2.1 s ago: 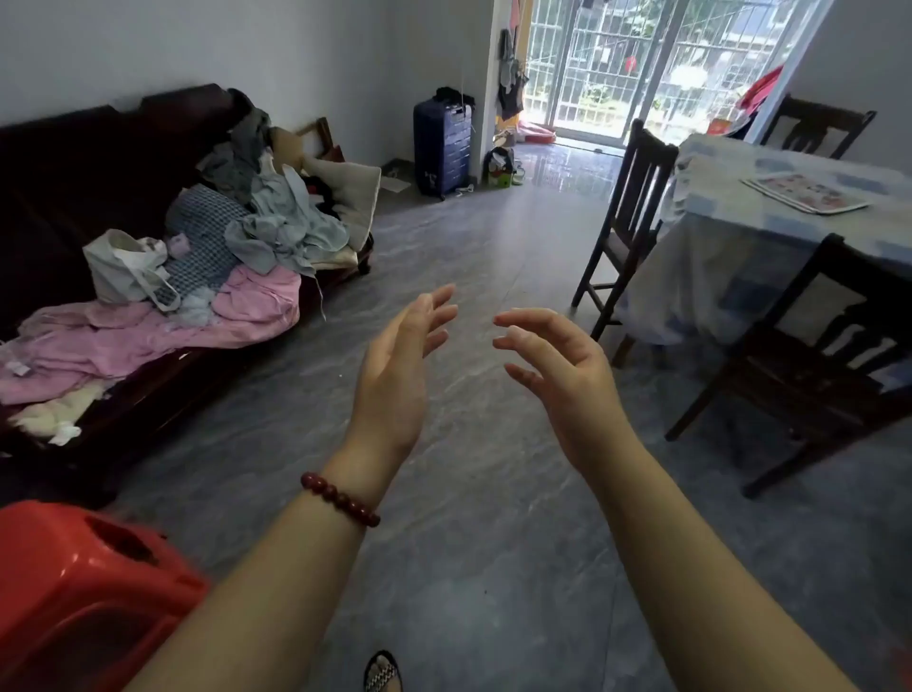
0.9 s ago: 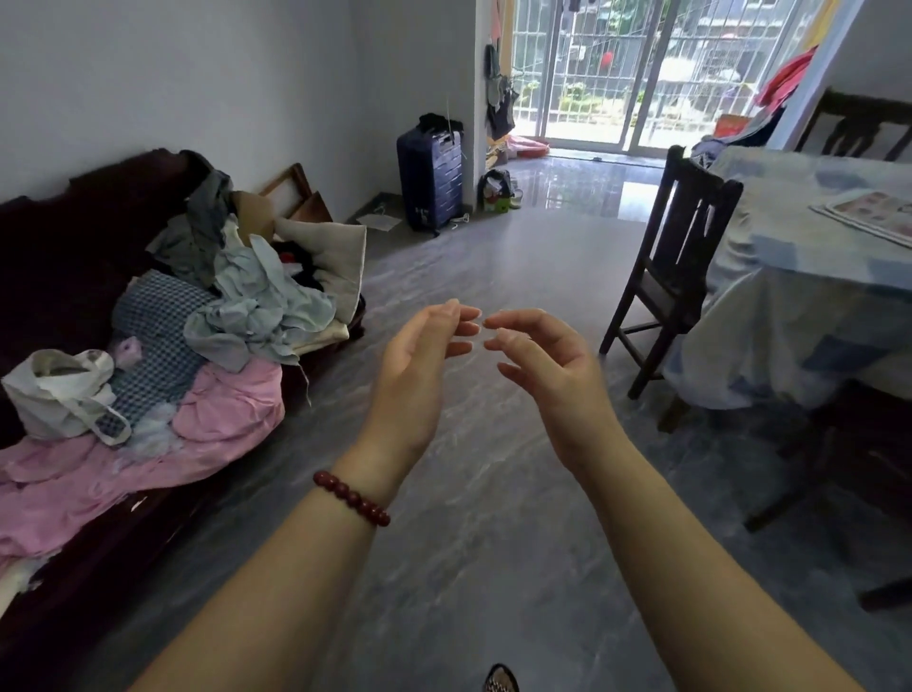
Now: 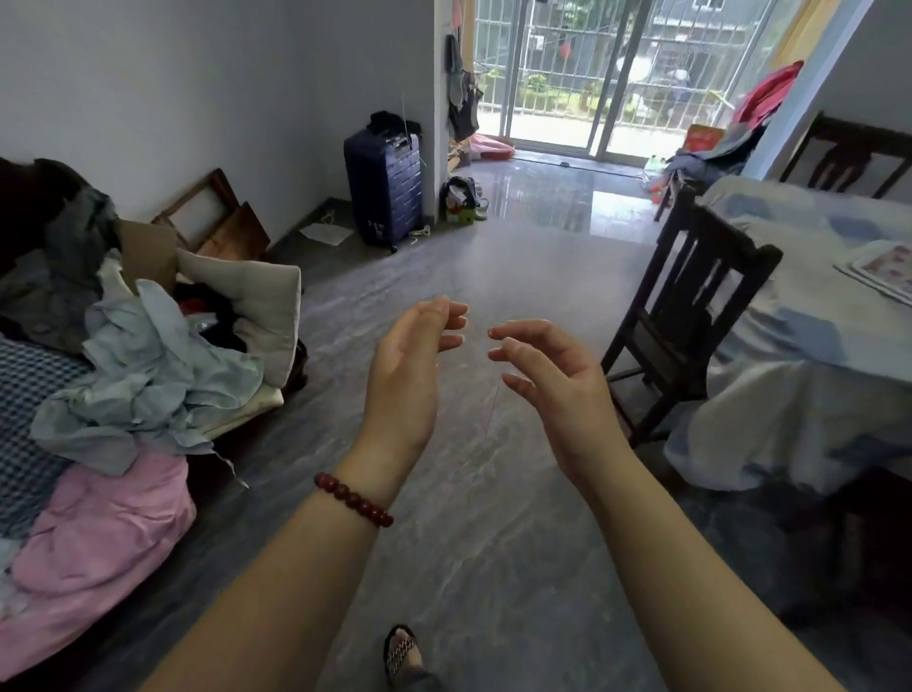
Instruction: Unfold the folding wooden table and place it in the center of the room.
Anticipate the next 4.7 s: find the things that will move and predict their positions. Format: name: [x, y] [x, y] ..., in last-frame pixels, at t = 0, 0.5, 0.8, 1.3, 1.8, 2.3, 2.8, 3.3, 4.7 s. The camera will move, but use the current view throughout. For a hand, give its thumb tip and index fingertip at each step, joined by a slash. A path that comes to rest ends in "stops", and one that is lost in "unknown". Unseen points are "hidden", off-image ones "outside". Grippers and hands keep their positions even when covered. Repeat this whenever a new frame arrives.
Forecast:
left hand: [436, 295]/[471, 307] [394, 181]/[414, 189] [413, 142]/[429, 149] [409, 104]/[421, 111] [341, 75]/[352, 82] [296, 67]/[305, 71] [281, 45]/[290, 49] [233, 53]/[241, 55] [137, 89]/[139, 88]
right hand: [503, 341]/[490, 334] [435, 204]/[426, 200] [444, 160]/[438, 155] [436, 118]/[432, 114] [364, 89]/[359, 84] [319, 73]/[315, 71] [301, 54]/[298, 50] [255, 63]/[252, 59] [148, 95]/[145, 89]

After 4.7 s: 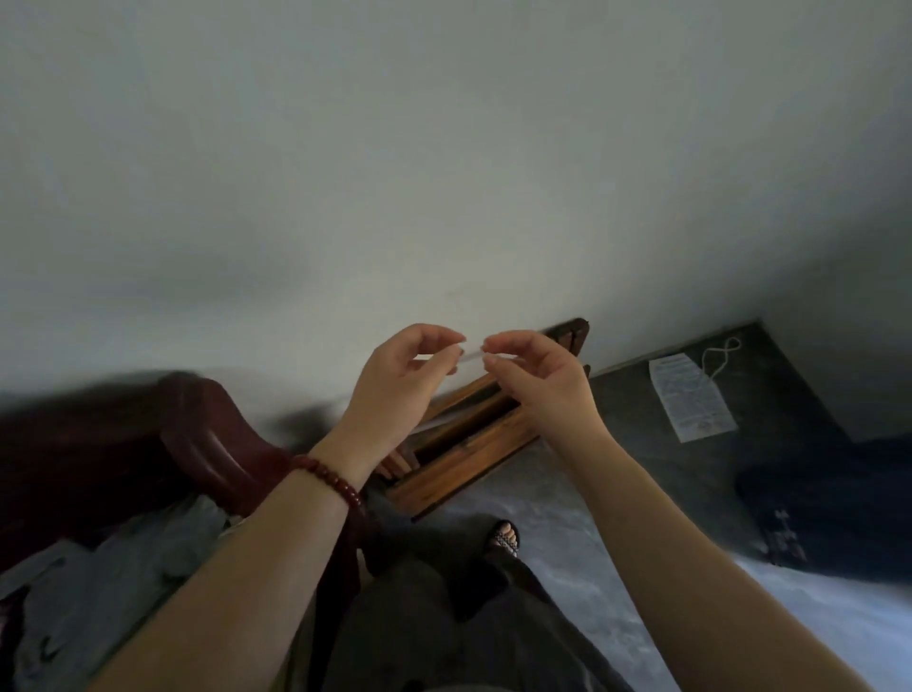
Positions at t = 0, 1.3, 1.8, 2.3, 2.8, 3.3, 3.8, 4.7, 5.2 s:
folding wooden table: [470, 428] [497, 400] [500, 411] [520, 430] [548, 443] [545, 457] [590, 461] outside outside
left hand: [457, 341]/[467, 336] [461, 405]/[461, 400] [474, 414]/[474, 405] [486, 448]/[481, 445] [513, 453]/[506, 454] [506, 448]/[492, 438] [564, 436]/[552, 434] outside outside
right hand: [483, 354]/[485, 342] [483, 393]/[481, 392] [488, 412]/[489, 412] [495, 427]/[489, 427] [524, 425]/[519, 426] [552, 418]/[551, 422] [621, 423]/[633, 438] outside outside

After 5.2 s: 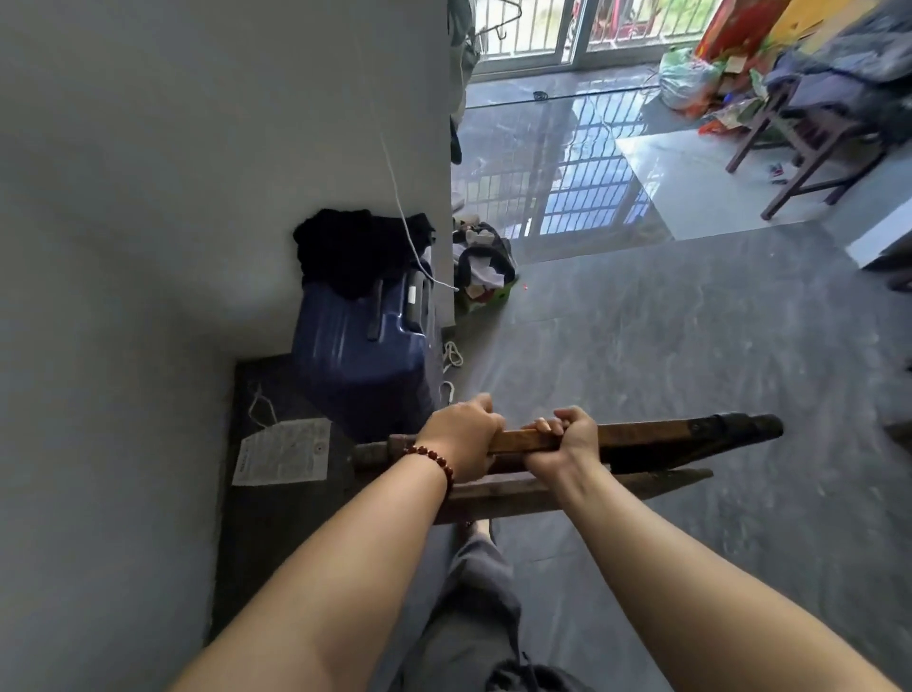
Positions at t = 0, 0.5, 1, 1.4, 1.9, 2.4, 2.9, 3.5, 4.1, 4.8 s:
folding wooden table: [549, 454] [618, 330] [678, 237] [728, 159] [718, 78] [719, 24] outside outside outside [626, 2]
left hand: [497, 445]/[496, 436] [572, 327]/[571, 327] [632, 229]/[630, 230] [687, 158]/[685, 159] [682, 76]/[681, 79] [685, 18]/[685, 23] outside outside outside [630, 11]/[619, 24]
right hand: [547, 415]/[566, 427] [619, 303]/[637, 310] [671, 216]/[690, 217] [725, 141]/[743, 141] [717, 64]/[733, 59] [717, 14]/[733, 5] outside outside outside [617, 10]/[627, 4]

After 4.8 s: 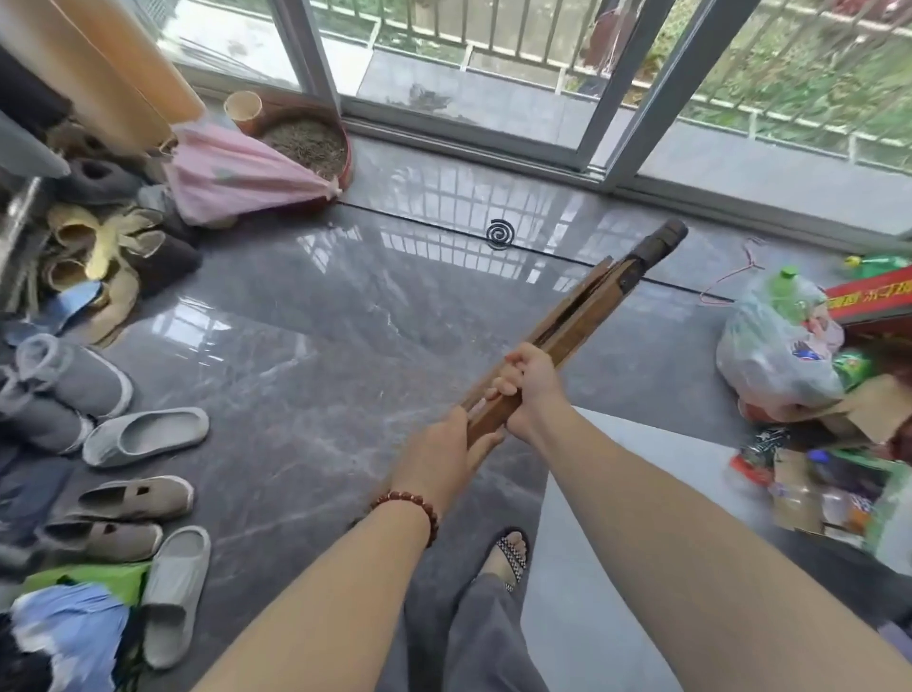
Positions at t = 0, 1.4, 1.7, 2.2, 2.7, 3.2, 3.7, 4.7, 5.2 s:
folding wooden table: [530, 364] [494, 372] [481, 404] [486, 404] [491, 453] [473, 464] [438, 469] [436, 469] [434, 485]
left hand: [499, 429]/[469, 426] [479, 453]/[476, 450] [450, 485]/[451, 480] [443, 487]/[442, 497] [442, 527]/[446, 507] [426, 531]/[436, 497] [383, 560]/[408, 508] [394, 523]/[404, 507] [404, 527]/[409, 522]
right hand: [501, 363]/[528, 374] [448, 384]/[455, 407] [432, 429]/[436, 448] [445, 533]/[438, 491] [397, 592]/[430, 505] [373, 567]/[424, 501] [383, 557]/[415, 498] [404, 515]/[449, 495] [414, 518]/[451, 500]

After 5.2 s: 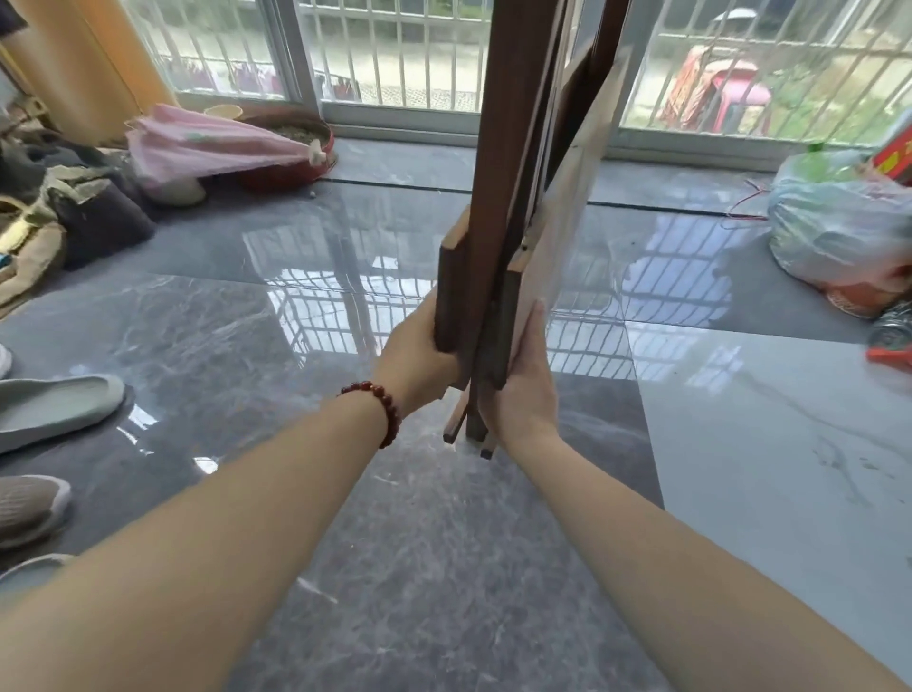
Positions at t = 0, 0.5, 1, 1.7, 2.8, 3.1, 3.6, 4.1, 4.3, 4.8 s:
folding wooden table: [516, 221] [519, 226] [547, 246] [459, 253] [547, 267] [549, 267] [545, 277] [544, 282] [562, 283] [528, 281]
left hand: [469, 346]/[480, 311] [458, 348]/[464, 348] [488, 371]/[491, 367] [430, 409]/[432, 401] [520, 392]/[515, 377] [503, 399]/[513, 386] [507, 387]/[511, 382] [505, 387]/[501, 381] [510, 392]/[493, 369] [507, 403]/[495, 377]
right hand: [478, 362]/[543, 293] [496, 376]/[551, 302] [510, 387]/[554, 322] [521, 409]/[552, 343] [527, 409]/[556, 350] [518, 411]/[556, 354] [514, 467]/[518, 444] [511, 466]/[509, 462] [523, 464]/[511, 461] [512, 460]/[508, 464]

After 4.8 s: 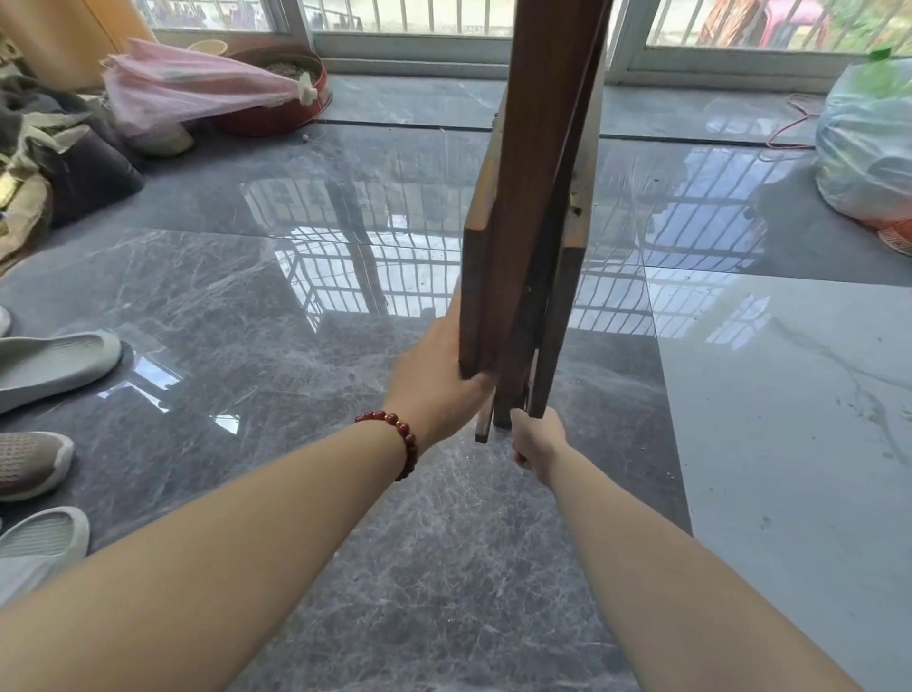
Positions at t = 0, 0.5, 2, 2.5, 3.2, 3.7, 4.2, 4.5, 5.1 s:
folding wooden table: [532, 214] [543, 223] [550, 230] [496, 218] [522, 235] [514, 229] [517, 235] [514, 233] [520, 262]
left hand: [504, 351]/[491, 322] [496, 407]/[479, 399] [468, 430]/[465, 428] unknown
right hand: [515, 414]/[512, 419] [519, 409]/[513, 412] [532, 417]/[533, 412] [536, 422]/[540, 423] [546, 439]/[548, 437] [539, 435]/[544, 436] [543, 440]/[548, 440] [542, 443]/[542, 441] [553, 477]/[550, 471]

